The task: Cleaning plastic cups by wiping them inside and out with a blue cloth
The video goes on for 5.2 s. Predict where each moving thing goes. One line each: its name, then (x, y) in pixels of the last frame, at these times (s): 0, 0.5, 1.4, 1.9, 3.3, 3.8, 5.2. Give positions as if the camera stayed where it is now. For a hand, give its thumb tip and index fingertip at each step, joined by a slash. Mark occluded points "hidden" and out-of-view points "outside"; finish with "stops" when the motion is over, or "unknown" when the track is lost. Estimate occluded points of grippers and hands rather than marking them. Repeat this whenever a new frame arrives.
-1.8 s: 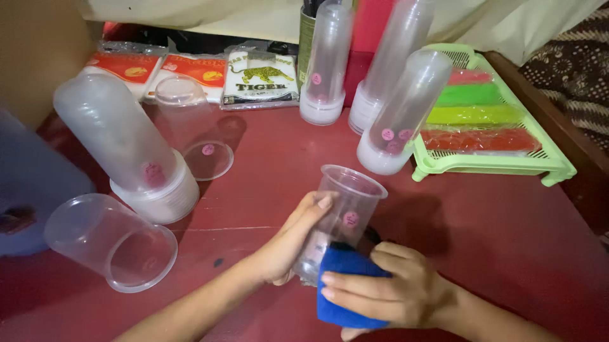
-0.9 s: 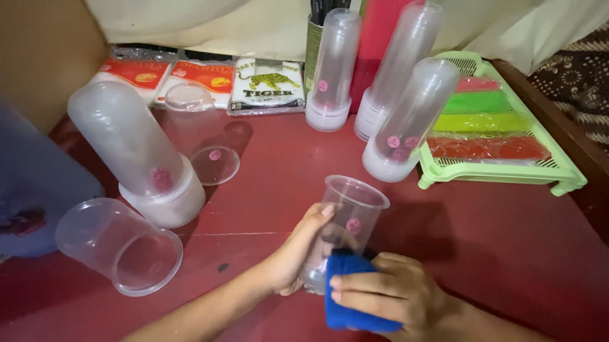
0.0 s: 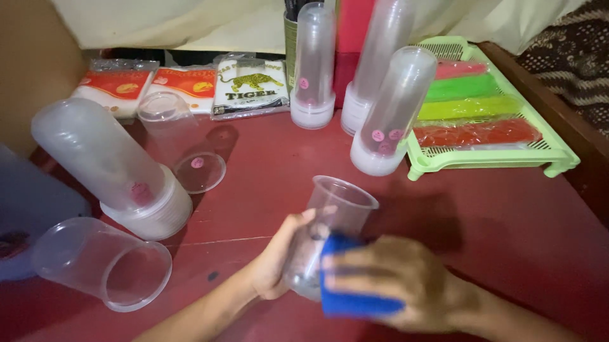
clear plastic cup with pink sticker: (327, 237) (326, 238) (322, 241) (287, 200) (290, 198) (291, 206) (302, 227)
blue cloth: (356, 277) (348, 295) (356, 245) (315, 231) (305, 247) (318, 194) (314, 212)
left hand: (310, 212)/(335, 212) (324, 226)/(330, 215) (298, 194)/(337, 208) (264, 163)/(307, 184) (261, 161)/(303, 198) (280, 171)/(307, 176) (293, 186)/(307, 183)
right hand: (354, 304)/(332, 285) (362, 339)/(324, 305) (363, 260)/(339, 243) (314, 256)/(290, 238) (308, 278)/(280, 261) (315, 214)/(294, 193) (313, 238)/(289, 215)

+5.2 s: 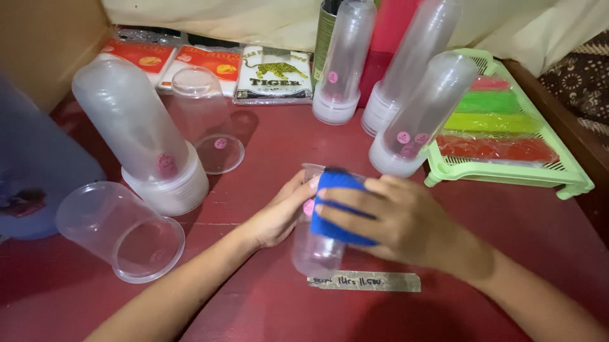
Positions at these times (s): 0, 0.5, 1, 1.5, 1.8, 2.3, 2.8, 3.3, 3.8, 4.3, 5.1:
clear plastic cup with pink sticker: (321, 222) (318, 209) (317, 218) (319, 207) (305, 187) (317, 167) (332, 158) (325, 181) (318, 202) (324, 199) (315, 201)
blue cloth: (343, 208) (330, 249) (345, 205) (320, 274) (321, 294) (353, 208) (401, 160) (369, 188) (355, 225) (345, 252) (347, 222)
left hand: (319, 180)/(329, 178) (311, 170)/(321, 181) (303, 161)/(345, 180) (294, 159)/(331, 197) (265, 146)/(309, 165) (283, 155)/(320, 171) (291, 159)/(323, 173) (335, 211)/(297, 133) (338, 228)/(325, 175) (332, 224)/(320, 177) (335, 221)/(323, 175)
right hand: (337, 234)/(318, 207) (324, 283)/(309, 259) (343, 227)/(318, 206) (334, 298)/(297, 287) (328, 322)/(298, 304) (330, 239)/(334, 207) (359, 190)/(395, 128) (351, 217)/(350, 175) (357, 235)/(333, 215) (344, 264)/(320, 254) (342, 247)/(317, 215)

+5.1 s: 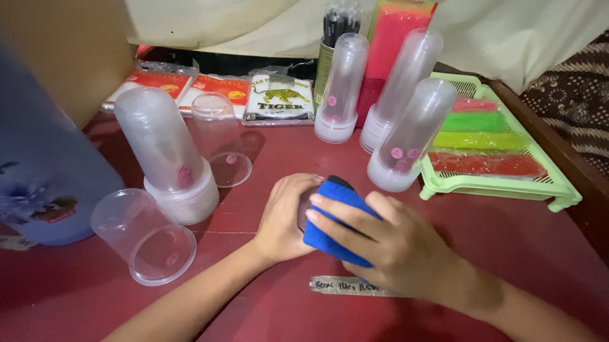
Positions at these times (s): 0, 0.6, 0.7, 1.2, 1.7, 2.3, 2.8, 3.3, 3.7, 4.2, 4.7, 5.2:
clear plastic cup with pink sticker: (314, 209) (304, 194) (302, 193) (323, 204) (340, 212) (324, 210) (314, 204) (317, 201) (316, 199) (318, 205) (313, 202) (314, 199)
blue cloth: (341, 223) (371, 236) (369, 234) (377, 217) (395, 223) (372, 210) (358, 211) (363, 206) (359, 205) (367, 211) (358, 215) (355, 217)
left hand: (332, 228)/(321, 185) (304, 183)/(307, 172) (298, 176)/(298, 172) (290, 170)/(313, 173) (339, 244)/(328, 179) (296, 199)/(322, 186) (291, 198)/(313, 181) (309, 210)/(305, 174) (341, 220)/(310, 179) (330, 225)/(322, 169) (308, 226)/(307, 167) (329, 226)/(295, 167)
right hand: (337, 248)/(313, 217) (344, 241)/(345, 213) (342, 245)/(342, 212) (356, 215)/(349, 187) (369, 193)/(367, 170) (371, 197)/(365, 169) (356, 206)/(346, 158) (365, 201)/(351, 167) (356, 217)/(337, 188) (364, 207)/(344, 182) (354, 218)/(334, 191) (354, 222)/(336, 193)

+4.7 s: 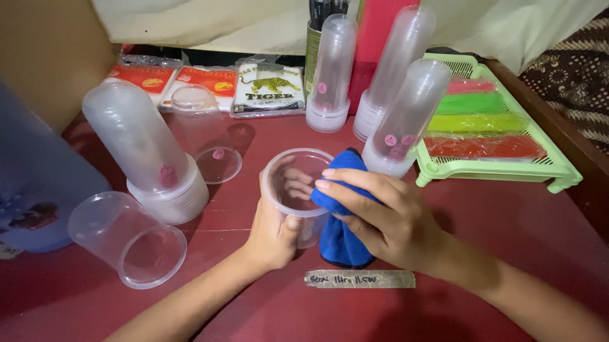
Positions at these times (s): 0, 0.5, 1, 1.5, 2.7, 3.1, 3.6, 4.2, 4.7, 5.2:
clear plastic cup with pink sticker: (301, 197) (302, 193) (303, 214) (297, 191) (307, 187) (295, 224) (303, 197) (315, 189) (316, 188) (318, 215)
blue cloth: (346, 209) (344, 211) (355, 219) (340, 214) (352, 213) (349, 232) (333, 231) (349, 218) (342, 220) (368, 230)
left hand: (294, 223)/(294, 160) (317, 222)/(281, 160) (279, 218)/(331, 182) (318, 202)/(296, 161) (299, 183)/(301, 157) (254, 151)/(319, 200) (274, 191)/(301, 171) (321, 212)/(271, 159) (304, 203)/(278, 153) (310, 217)/(330, 174)
right hand: (343, 212)/(321, 185) (343, 217)/(324, 187) (359, 221)/(339, 192) (354, 205)/(333, 162) (354, 193)/(335, 165) (352, 202)/(334, 175) (335, 226)/(319, 193) (338, 214)/(326, 185) (346, 213)/(330, 180) (363, 204)/(340, 186)

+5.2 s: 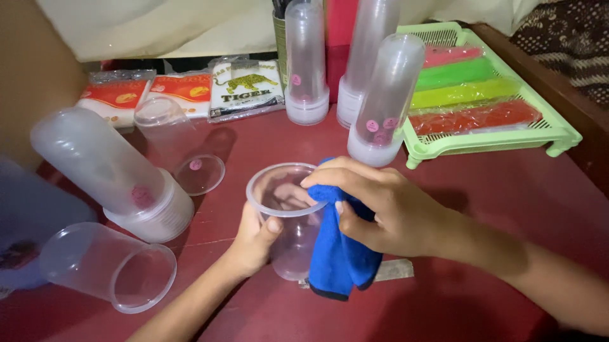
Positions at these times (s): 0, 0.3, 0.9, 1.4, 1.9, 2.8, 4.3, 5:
clear plastic cup with pink sticker: (292, 219) (290, 206) (291, 197) (281, 181) (274, 201) (284, 183) (246, 174) (287, 148)
blue cloth: (343, 230) (338, 209) (329, 218) (317, 223) (327, 223) (313, 232) (318, 236) (326, 239)
left hand: (278, 225)/(304, 172) (313, 248)/(275, 168) (316, 231)/(278, 168) (299, 204)/(243, 168) (266, 200)/(260, 133) (300, 201)/(260, 145) (210, 147)/(247, 156) (257, 153)/(222, 137)
right hand: (334, 203)/(309, 186) (338, 204)/(304, 185) (336, 204)/(305, 176) (324, 207)/(300, 181) (329, 195)/(306, 176) (317, 221)/(291, 192) (302, 269)/(272, 236) (313, 173)/(324, 140)

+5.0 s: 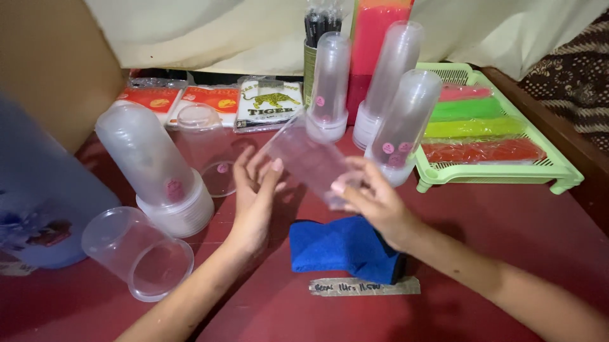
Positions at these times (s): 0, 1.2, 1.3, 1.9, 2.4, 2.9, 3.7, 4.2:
clear plastic cup with pink sticker: (310, 161) (314, 146) (315, 149) (312, 154) (320, 183) (309, 192) (287, 233) (70, 201)
left hand: (286, 162)/(252, 147) (300, 182)/(242, 130) (307, 187)/(247, 131) (319, 197)/(305, 155) (325, 213)/(309, 163) (325, 214)/(285, 168) (161, 251)/(60, 240) (180, 278)/(131, 252)
right hand: (332, 187)/(343, 159) (346, 178)/(334, 161) (351, 176)/(328, 170) (344, 188)/(338, 167) (353, 188)/(344, 165) (330, 201)/(319, 161) (305, 265)/(314, 169) (125, 243)/(83, 151)

